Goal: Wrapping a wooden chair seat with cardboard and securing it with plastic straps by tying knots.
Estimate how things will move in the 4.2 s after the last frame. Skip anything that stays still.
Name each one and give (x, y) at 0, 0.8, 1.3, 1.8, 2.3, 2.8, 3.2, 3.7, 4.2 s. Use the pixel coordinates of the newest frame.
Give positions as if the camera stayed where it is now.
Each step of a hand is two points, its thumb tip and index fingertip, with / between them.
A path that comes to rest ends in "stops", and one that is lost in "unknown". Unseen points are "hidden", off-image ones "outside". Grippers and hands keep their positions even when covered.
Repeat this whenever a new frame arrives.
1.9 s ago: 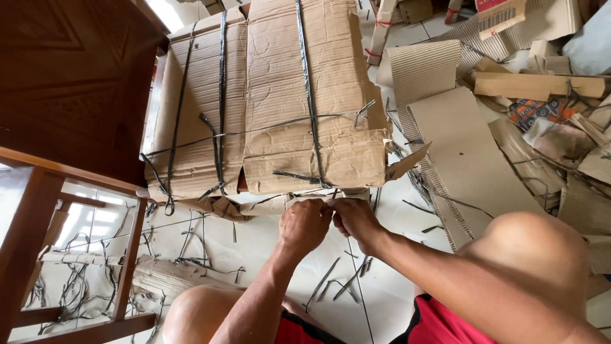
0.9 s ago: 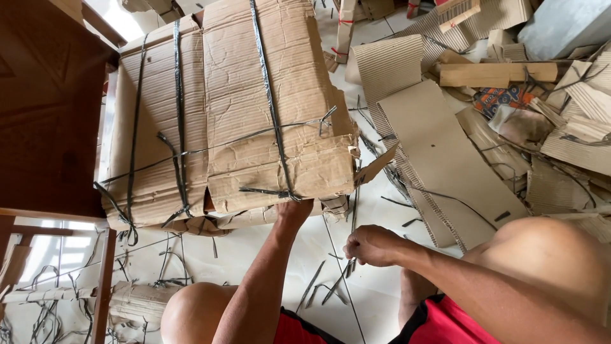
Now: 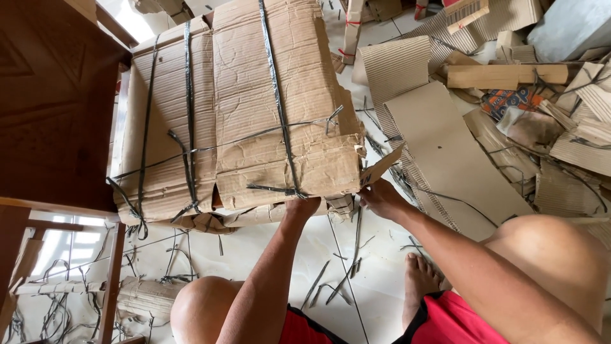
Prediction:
black plastic strap with knotted end: (264, 132) (264, 132) (237, 143) (253, 129) (240, 135) (255, 133) (256, 133) (240, 142) (242, 146)
long black plastic strap: (293, 199) (380, 175) (386, 84) hidden hidden hidden hidden hidden hidden
left hand: (322, 195)/(316, 207) (319, 153)/(312, 129) (319, 114)/(319, 112) (344, 79)/(343, 75) (348, 72)/(350, 76) (356, 147)/(348, 138) (377, 148)/(352, 153) (335, 118)/(332, 116) (333, 121)/(340, 120)
right hand: (354, 187)/(359, 185) (396, 124)/(394, 134) (420, 54)/(407, 61) (354, 101)/(344, 108) (345, 89)/(342, 97) (349, 76)/(356, 90) (345, 74)/(357, 89) (347, 79)/(363, 95) (336, 99)/(347, 118)

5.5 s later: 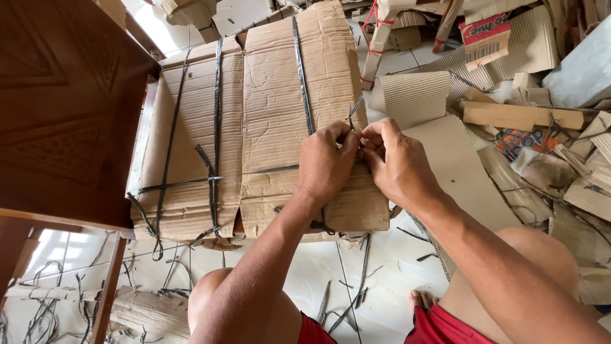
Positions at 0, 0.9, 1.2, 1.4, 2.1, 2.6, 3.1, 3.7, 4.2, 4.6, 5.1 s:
black plastic strap with knotted end: (282, 169) (266, 166) (261, 167) (246, 173) (240, 172) (259, 161) (260, 177) (290, 128) stops
left hand: (355, 134)/(355, 143) (353, 153)/(360, 139) (358, 146)/(352, 135) (327, 144)/(319, 148) (290, 103)/(301, 129) (311, 108)/(321, 134) (313, 129)/(310, 134) (111, 143)/(134, 141) outside (79, 206)/(100, 196) (133, 198)/(151, 199)
right hand: (361, 153)/(366, 136) (379, 144)/(377, 141) (380, 144)/(386, 146) (377, 156)/(383, 166) (422, 99)/(417, 122) (401, 116)/(398, 134) (373, 126)/(376, 124) (357, 126)/(357, 115) (354, 126)/(352, 118) (355, 124)/(353, 117) (354, 128)/(351, 122)

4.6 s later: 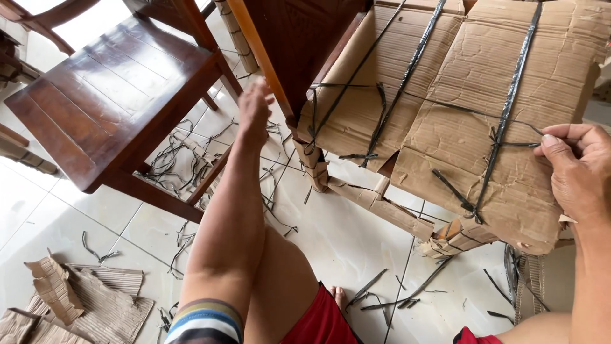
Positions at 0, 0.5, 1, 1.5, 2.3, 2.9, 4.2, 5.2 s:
black plastic strap with knotted end: (463, 110) (467, 111) (457, 115) (476, 104) (476, 104) (476, 104) (467, 104) (465, 104)
long black plastic strap: hidden hidden (274, 170) (344, 185) (418, 197) (422, 179) (484, 124) (493, 143)
left hand: (260, 81)/(271, 83) (287, 99)/(293, 109) (279, 139)/(278, 153) (318, 144)/(332, 158) (520, 229)/(532, 186) (521, 207)/(545, 184) (485, 132)/(496, 131) (491, 140)/(494, 152)
right hand: (548, 141)/(551, 133) (551, 144)/(552, 136) (546, 138)/(543, 133) (519, 148)/(501, 134) (498, 213)/(488, 219) (519, 197)/(515, 204) (550, 155)/(551, 132) (528, 159)/(535, 115)

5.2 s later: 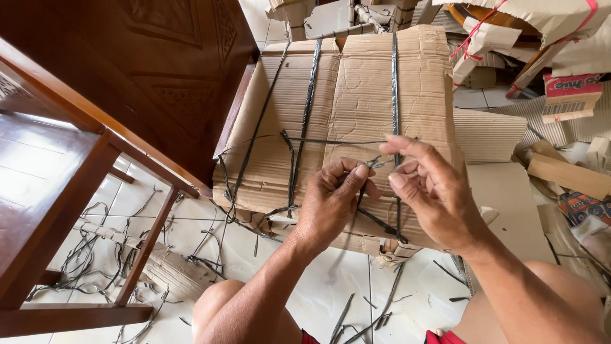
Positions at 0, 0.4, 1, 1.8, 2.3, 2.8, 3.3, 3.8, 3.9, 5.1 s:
long black plastic strap: (368, 169) (380, 179) (373, 184) (348, 152) (382, 173) (387, 177) (373, 169) (379, 174) (382, 179) (375, 174)
left hand: (364, 167)/(372, 175) (381, 177)/(385, 196) (367, 175)/(372, 194) (348, 155)/(361, 155) (379, 179)/(386, 190) (378, 180)/(377, 182) (377, 182)/(375, 187) (375, 175)/(376, 183) (385, 183)/(380, 189) (377, 178)/(377, 182)
right hand: (395, 177)/(389, 139) (392, 173)/(386, 173) (387, 181)/(377, 172) (367, 213)/(369, 226) (387, 172)/(399, 130) (409, 162)/(407, 183) (375, 192)/(383, 198) (385, 182)/(381, 189) (385, 180)/(380, 188) (381, 182)/(377, 186)

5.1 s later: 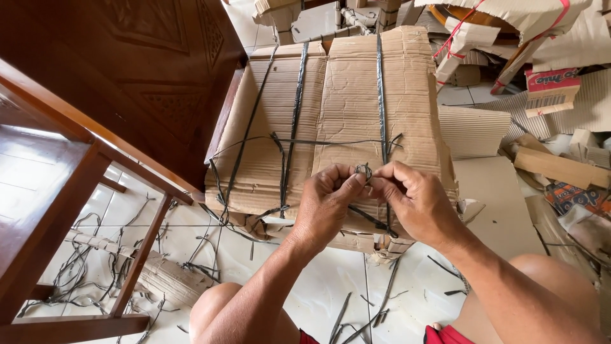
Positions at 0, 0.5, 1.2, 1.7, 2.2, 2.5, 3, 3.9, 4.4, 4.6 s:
long black plastic strap: (364, 173) (367, 179) (369, 178) (368, 177) (366, 176) (366, 175) (375, 179) (371, 186) (380, 181) (346, 166)
left hand: (366, 176)/(366, 180) (371, 189)/(364, 186) (369, 184)/(351, 165) (365, 189)/(354, 168) (362, 182)/(343, 163) (365, 182)/(346, 164) (371, 189)/(371, 186) (370, 189)/(367, 198) (370, 186)/(373, 197) (344, 161)/(352, 171)
right hand: (370, 180)/(367, 184) (376, 174)/(372, 178) (381, 181)/(381, 174) (376, 184)/(373, 174) (380, 182)/(374, 175) (376, 177)/(376, 174) (382, 167)/(383, 174) (374, 190)/(376, 191) (391, 167)/(394, 173) (397, 173)/(398, 161)

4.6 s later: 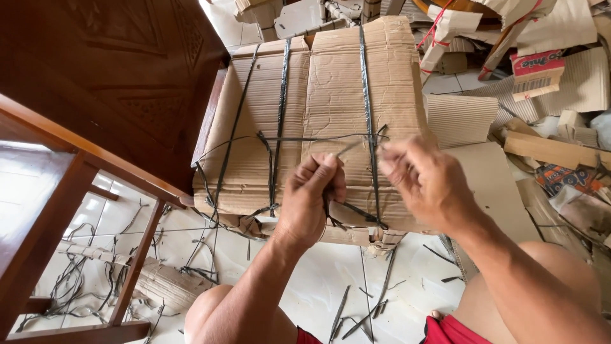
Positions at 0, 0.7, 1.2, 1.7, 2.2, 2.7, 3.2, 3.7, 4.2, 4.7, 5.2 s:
long black plastic strap: (332, 161) (309, 151) (327, 171) (349, 191) (303, 246) (273, 281) (279, 242) (283, 231) (290, 229) (408, 222) (423, 210)
left hand: (330, 156)/(338, 165) (305, 148)/(309, 146) (323, 150)/(319, 156) (358, 184)/(347, 164) (346, 233)/(351, 236) (337, 248)/(348, 246) (334, 216)/(340, 214) (346, 217)/(341, 212) (344, 214)/(345, 208) (388, 271)/(391, 278) (320, 122)/(315, 125)
right hand: (384, 164)/(385, 153) (372, 153)/(367, 139) (328, 205)/(332, 210) (352, 194)/(348, 200) (419, 156)/(409, 149) (452, 126)/(442, 127) (479, 132)/(470, 133) (504, 150)/(494, 150) (407, 217)/(407, 219) (423, 214)/(420, 225) (461, 182)/(454, 191)

